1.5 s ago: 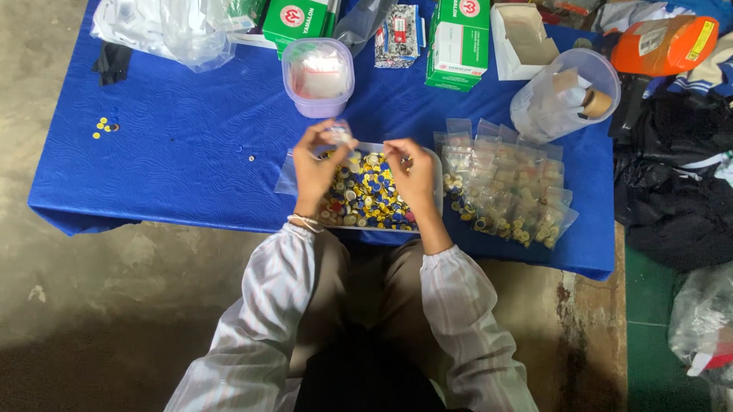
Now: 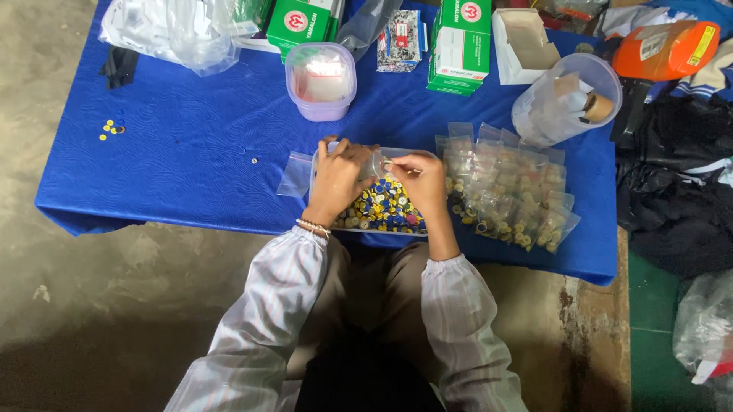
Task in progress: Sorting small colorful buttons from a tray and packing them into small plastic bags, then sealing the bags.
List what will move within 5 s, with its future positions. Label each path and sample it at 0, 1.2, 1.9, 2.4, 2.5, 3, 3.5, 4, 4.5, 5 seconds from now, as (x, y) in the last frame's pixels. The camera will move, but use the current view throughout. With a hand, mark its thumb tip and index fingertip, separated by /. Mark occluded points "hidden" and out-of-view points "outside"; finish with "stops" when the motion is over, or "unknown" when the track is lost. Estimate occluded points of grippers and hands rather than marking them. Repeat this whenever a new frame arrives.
small clear zip bag: (373, 166) (390, 155) (352, 148) (351, 151) (353, 153) (366, 169) (371, 173) (369, 167) (384, 159) (377, 165)
red button: hidden hidden hidden hidden hidden (389, 166) (379, 165) (381, 168) (384, 170) (370, 179)
left hand: (376, 181)/(369, 161) (374, 169)/(382, 171) (374, 158)/(351, 148) (374, 164)/(352, 140) (370, 166)/(352, 143) (371, 185)/(367, 159) (380, 189)/(373, 163) (380, 181)/(368, 163) (372, 166)/(381, 162) (384, 170)/(385, 158)
right hand: (390, 167)/(392, 156) (410, 151)/(408, 149) (366, 181)/(365, 182) (349, 206)/(348, 207) (357, 207)/(358, 206) (394, 175)/(392, 163) (379, 166)/(382, 161) (377, 172)/(383, 157) (397, 158)/(400, 145) (392, 164)/(390, 155)

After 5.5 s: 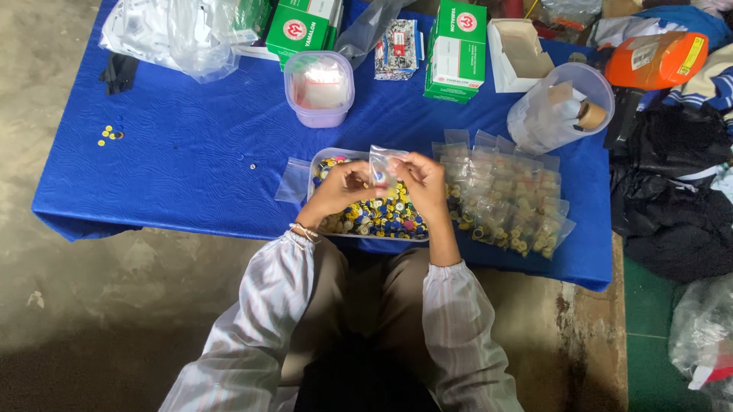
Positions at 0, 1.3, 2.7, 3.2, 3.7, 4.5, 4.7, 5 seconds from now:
small clear zip bag: (385, 167) (378, 175) (460, 197) (457, 193) (457, 187) stops
small clear zip bag: (293, 181) (293, 181) (293, 181) (296, 184) (292, 176) (402, 161) (382, 153) (377, 159)
left hand: (387, 193)/(384, 183) (375, 169)/(375, 166) (289, 136)/(298, 135) (301, 171)/(300, 161) (282, 159)/(284, 151) (378, 167)/(378, 162) (383, 171)/(381, 170) (386, 177)/(387, 173)
right hand: (393, 161)/(392, 159) (386, 169)/(383, 168) (462, 197)/(462, 199) (455, 191)/(463, 189) (474, 177)/(483, 169) (398, 161)/(412, 153) (383, 167)/(386, 162) (385, 166)/(385, 161)

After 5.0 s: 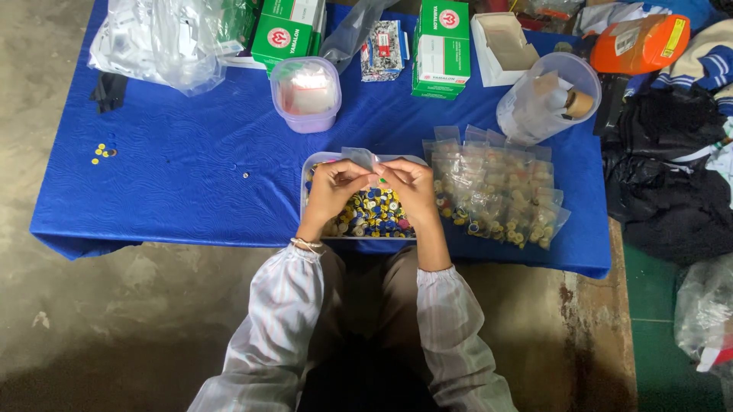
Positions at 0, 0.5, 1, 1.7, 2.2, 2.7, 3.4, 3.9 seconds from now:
small clear zip bag: (361, 161) (368, 171) (368, 176) (359, 179) (328, 158) (331, 163) (357, 184) (344, 176)
left hand: (375, 178)/(376, 174) (366, 178)/(363, 187) (365, 196)/(375, 166) (371, 181)/(364, 173) (346, 165)/(326, 149) (346, 171)/(332, 152) (360, 198)/(357, 182) (358, 183)/(354, 163)
right hand: (374, 167)/(373, 162) (377, 178)/(376, 171) (383, 179)/(374, 175) (367, 181)/(371, 166) (351, 213)/(362, 212) (348, 207)/(348, 203) (366, 183)/(366, 172) (358, 180)/(354, 171)

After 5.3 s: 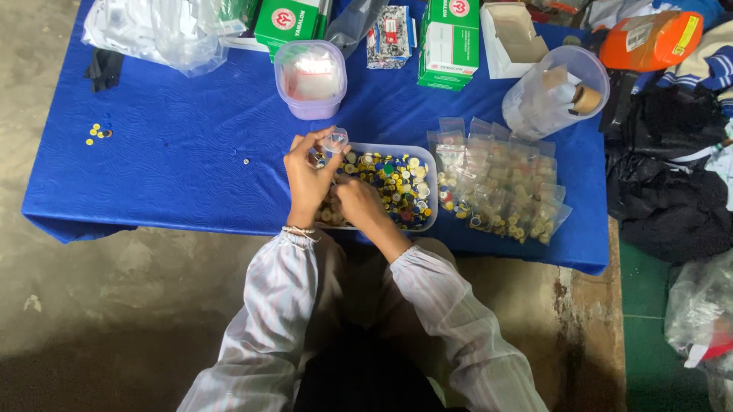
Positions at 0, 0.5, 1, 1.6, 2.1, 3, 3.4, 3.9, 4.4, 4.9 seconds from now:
small clear zip bag: (331, 143) (332, 143) (332, 143) (339, 147) (347, 158) (360, 169) (361, 163) (369, 162) (346, 149) (342, 150)
left hand: (347, 150)/(332, 128) (349, 150)/(333, 127) (350, 150)/(334, 128) (356, 156)/(341, 135) (351, 166)/(346, 149) (363, 184)/(359, 164) (365, 176)/(356, 164) (375, 180)/(370, 143) (358, 159)/(346, 132) (353, 162)/(339, 143)
right hand: (341, 201)/(337, 197) (323, 211)/(322, 202) (362, 191)/(356, 190) (350, 200)/(351, 192) (370, 176)/(372, 166) (375, 166)/(366, 156) (374, 158)/(371, 150) (384, 154)/(374, 148) (379, 185)/(382, 190) (350, 202)/(351, 193)

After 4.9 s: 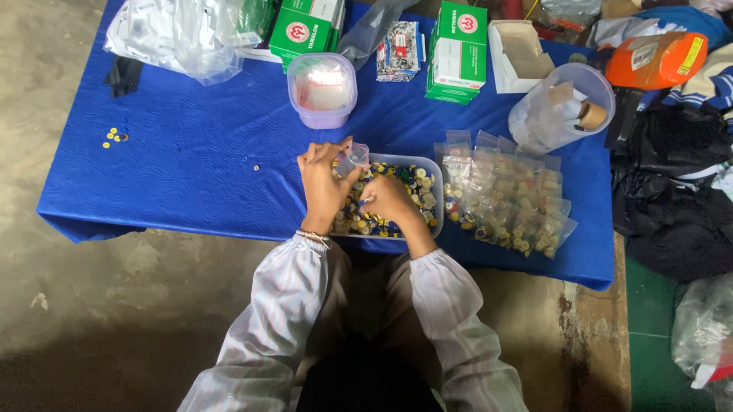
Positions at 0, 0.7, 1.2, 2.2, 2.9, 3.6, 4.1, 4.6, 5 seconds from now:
small clear zip bag: (353, 159) (374, 175) (370, 172) (369, 162) (355, 158) (366, 171) (382, 163) (385, 161) (380, 169)
cream and yellow button: hidden (393, 170) (375, 169) hidden hidden hidden hidden hidden hidden
left hand: (363, 172)/(350, 152) (376, 191)/(371, 170) (378, 184)/(371, 160) (378, 179)/(371, 157) (365, 169)/(354, 152) (367, 183)/(361, 164) (379, 185)/(380, 160) (382, 185)/(384, 165) (378, 171)/(383, 160)
right hand: (358, 210)/(359, 201) (383, 175)/(380, 161) (389, 166)/(381, 157) (377, 173)/(374, 167) (367, 189)/(369, 189) (381, 167)/(376, 159) (394, 154)/(393, 151) (397, 152)/(394, 151) (387, 164)/(381, 162)

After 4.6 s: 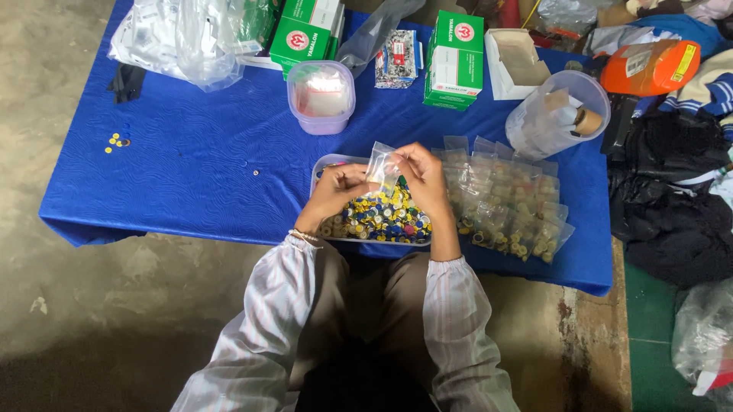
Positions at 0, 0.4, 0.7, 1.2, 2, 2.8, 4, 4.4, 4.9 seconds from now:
small clear zip bag: (383, 166) (377, 175) (371, 175) (367, 179) (375, 177) (462, 213) (467, 206) (467, 206) hidden
small clear zip bag: hidden hidden hidden hidden hidden hidden (326, 92) (324, 91) (408, 154)
left hand: (379, 190)/(381, 170) (375, 176)/(380, 165) (365, 172)/(367, 170) (363, 170)/(366, 173) (360, 162)/(369, 162) (316, 139)/(325, 129) (309, 95)/(313, 97) (302, 81)/(308, 60) (399, 162)/(406, 159)
right hand: (395, 158)/(392, 157) (385, 169)/(378, 167) (383, 173)/(378, 165) (375, 171)/(370, 169) (385, 164)/(381, 168) (466, 206)/(465, 203) (482, 205)/(483, 201) (489, 202)/(489, 196) (423, 150)/(421, 137)

